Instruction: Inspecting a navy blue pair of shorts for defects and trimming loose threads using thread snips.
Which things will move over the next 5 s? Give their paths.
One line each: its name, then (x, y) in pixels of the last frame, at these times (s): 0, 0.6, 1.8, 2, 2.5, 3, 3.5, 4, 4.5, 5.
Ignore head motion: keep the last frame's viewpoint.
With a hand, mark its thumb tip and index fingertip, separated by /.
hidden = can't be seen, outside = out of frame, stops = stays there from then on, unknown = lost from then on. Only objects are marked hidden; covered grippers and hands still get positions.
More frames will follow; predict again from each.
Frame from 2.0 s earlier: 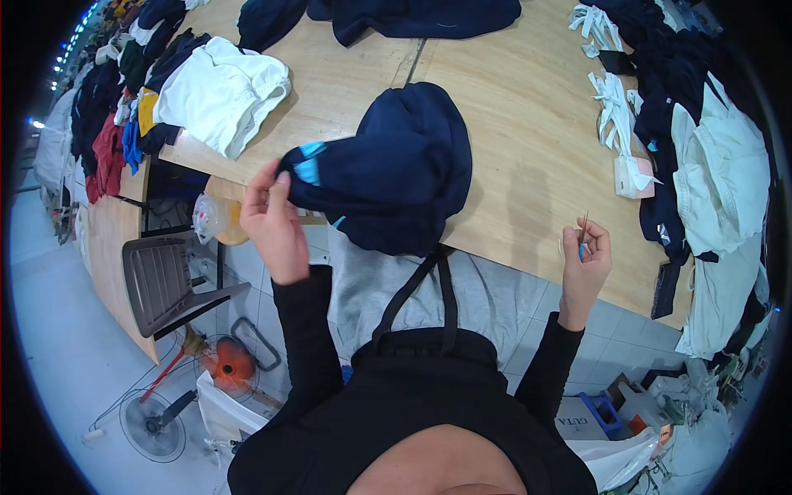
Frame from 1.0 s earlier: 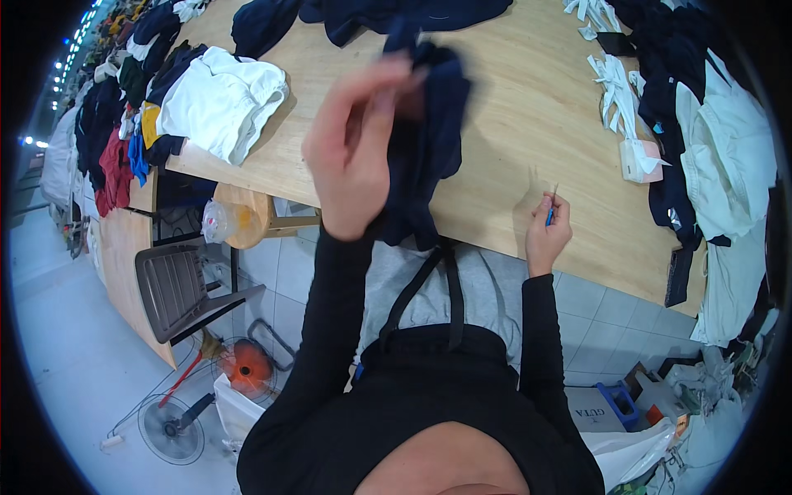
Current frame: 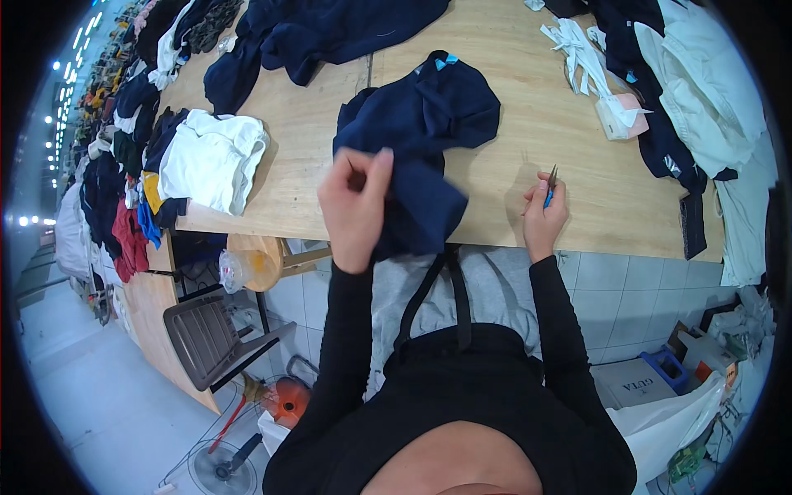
navy shorts with light blue stripes: (415, 142) (411, 146) (395, 149) (411, 148) (406, 153) (404, 168) (403, 173) (400, 177) (406, 176) (397, 190)
blue-handled thread snips: (549, 188) (551, 188) (539, 187) (551, 193) (480, 175) (517, 215) (519, 234) (492, 244) (530, 209) (516, 214)
left hand: (394, 158)/(387, 172) (398, 207)/(403, 192) (395, 245)/(390, 244) (370, 245)/(363, 245) (373, 252)/(367, 248) (443, 257)/(409, 229) (378, 253)/(359, 240) (362, 266)/(358, 248) (340, 245)/(349, 235) (309, 261)/(322, 262)
right hand: (543, 182)/(539, 179) (543, 182)/(539, 178) (539, 181)/(535, 178) (532, 186)/(531, 184) (467, 170)/(465, 153) (485, 213)/(487, 207) (493, 226)/(493, 217) (465, 241)/(468, 231) (514, 201)/(517, 208) (510, 199)/(506, 207)

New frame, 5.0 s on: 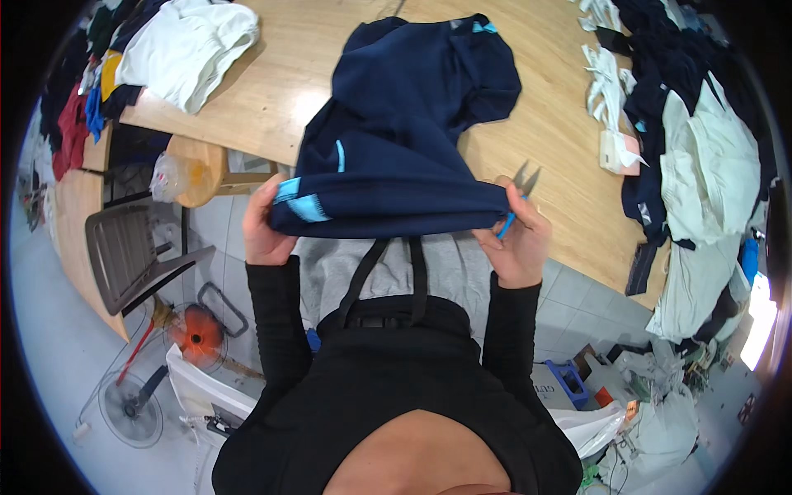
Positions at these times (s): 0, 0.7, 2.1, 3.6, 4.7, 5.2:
navy shorts with light blue stripes: (402, 130) (409, 106) (427, 115) (517, 134) (457, 133) (469, 132)
blue-handled thread snips: (516, 202) (518, 201) (553, 203) (642, 233) (599, 236) (514, 224)
left hand: (266, 181)/(281, 185) (243, 177)/(309, 136) (333, 175)/(337, 165) (384, 157)/(386, 127) (428, 234)/(424, 214) (381, 169)/(385, 121)
right hand: (514, 185)/(509, 191) (520, 178)/(515, 178) (529, 199)/(527, 187) (640, 208)/(628, 203) (592, 219)/(585, 221) (493, 206)/(517, 195)

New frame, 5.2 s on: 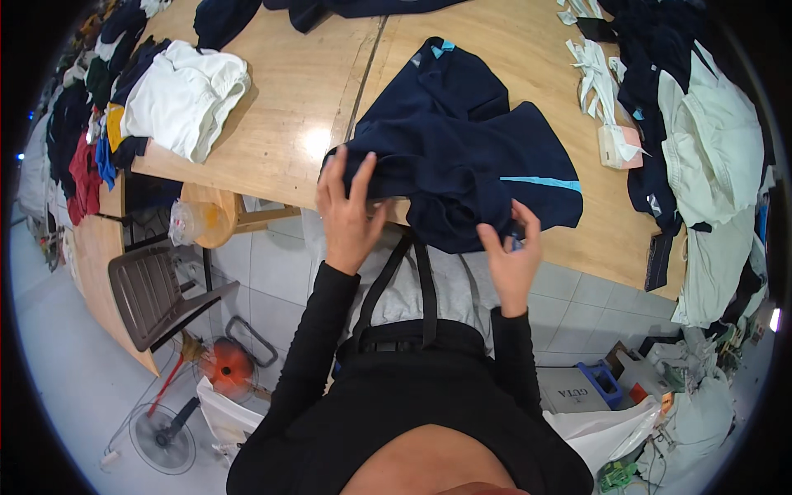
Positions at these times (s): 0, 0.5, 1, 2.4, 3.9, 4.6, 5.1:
navy shorts with light blue stripes: (455, 155) (463, 161) (469, 154) (469, 172) (465, 172) (467, 168) (470, 164)
blue-handled thread snips: (514, 238) (574, 221) (534, 212) (505, 258) (549, 222) (514, 243) (513, 225)
left hand: (378, 203)/(372, 158) (356, 213)/(360, 174) (457, 207)/(463, 180) (409, 246)/(421, 170) (457, 241)/(451, 233) (432, 217)/(442, 203) (421, 210)/(437, 194)
right hand: (490, 223)/(514, 208) (557, 208)/(564, 206) (514, 203)/(522, 195) (464, 243)/(487, 221) (527, 214)/(526, 224) (484, 240)/(479, 235) (483, 215)/(498, 202)

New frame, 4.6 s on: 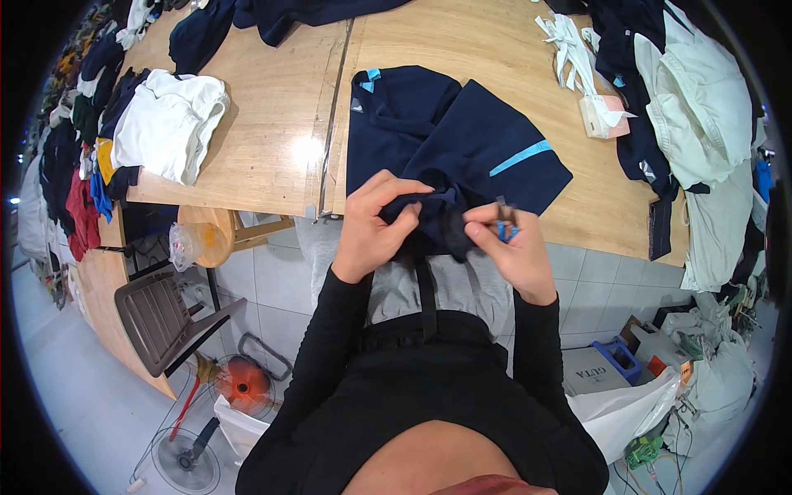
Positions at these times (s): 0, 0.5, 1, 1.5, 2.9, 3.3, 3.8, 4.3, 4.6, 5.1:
navy shorts with light blue stripes: (445, 155) (449, 151) (453, 151) (445, 156) (445, 160) (443, 158) (442, 159) (458, 86) (438, 106) (439, 110)
blue-handled thread snips: (504, 224) (502, 207) (543, 203) (520, 206) (414, 286) (524, 185) (526, 200) (663, 244) (551, 231) (575, 203)
left hand: (416, 208)/(424, 193) (405, 202)/(418, 184) (404, 176)/(418, 141) (372, 189)/(372, 179) (375, 197)/(376, 157) (352, 215)/(352, 186) (321, 213)/(320, 189) (276, 130)/(234, 107) (357, 214)/(325, 184) (355, 219)/(327, 191)
right hand: (473, 225)/(467, 221) (471, 201)/(484, 185) (521, 186)/(527, 174) (500, 191)/(490, 192) (391, 273)/(386, 264) (486, 176)/(497, 170) (507, 187)/(516, 177) (639, 205)/(658, 203) (537, 219)/(541, 217) (567, 205)/(581, 194)

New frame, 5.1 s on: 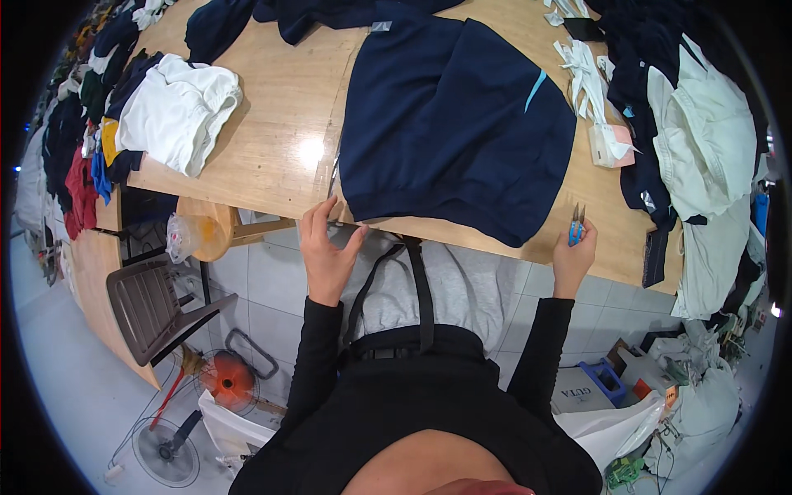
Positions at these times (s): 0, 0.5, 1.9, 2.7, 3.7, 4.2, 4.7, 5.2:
navy shorts with light blue stripes: (452, 130) (452, 130) (459, 113) (462, 131) stops
left hand: (360, 228)/(334, 198) (358, 229)/(340, 204) (356, 204)/(347, 167) (392, 200)/(372, 181) (397, 181)/(403, 162) (445, 226)/(447, 218) (455, 204)/(441, 206) (449, 203)/(438, 204)
right hand: (568, 228)/(582, 218) (573, 227)/(588, 209) (495, 215)/(495, 193) (512, 230)/(533, 210) (505, 209)/(513, 203) stops

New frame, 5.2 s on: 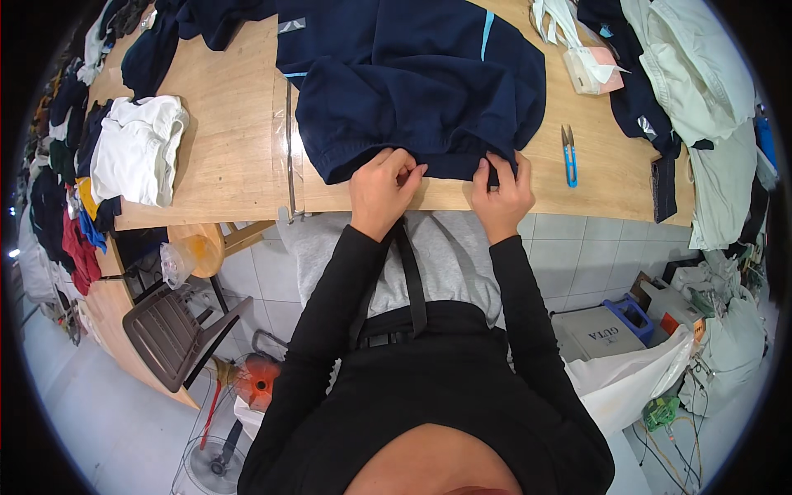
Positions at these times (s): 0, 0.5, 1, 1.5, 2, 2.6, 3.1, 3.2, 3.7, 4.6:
navy shorts with light blue stripes: (415, 87) (412, 82) (413, 95) (424, 91) (429, 94) (427, 91) (426, 86) (422, 90) (415, 86) (367, 113)
left hand: (420, 166)/(408, 170) (342, 185)/(324, 180) (369, 210)/(369, 195) (436, 240)/(443, 228) (377, 191)/(364, 167) (379, 146)/(369, 118) (381, 153)/(377, 140) (371, 157)/(368, 146) (397, 200)/(374, 167) (263, 175)/(243, 144)
right hand: (485, 163)/(491, 154) (487, 163)/(492, 155) (444, 213)/(449, 201) (450, 193)/(460, 160) (461, 188)/(494, 135) (477, 162)/(494, 127) (472, 156)/(486, 126) (461, 164)/(473, 133) (501, 162)/(519, 137) (559, 144)/(570, 113)

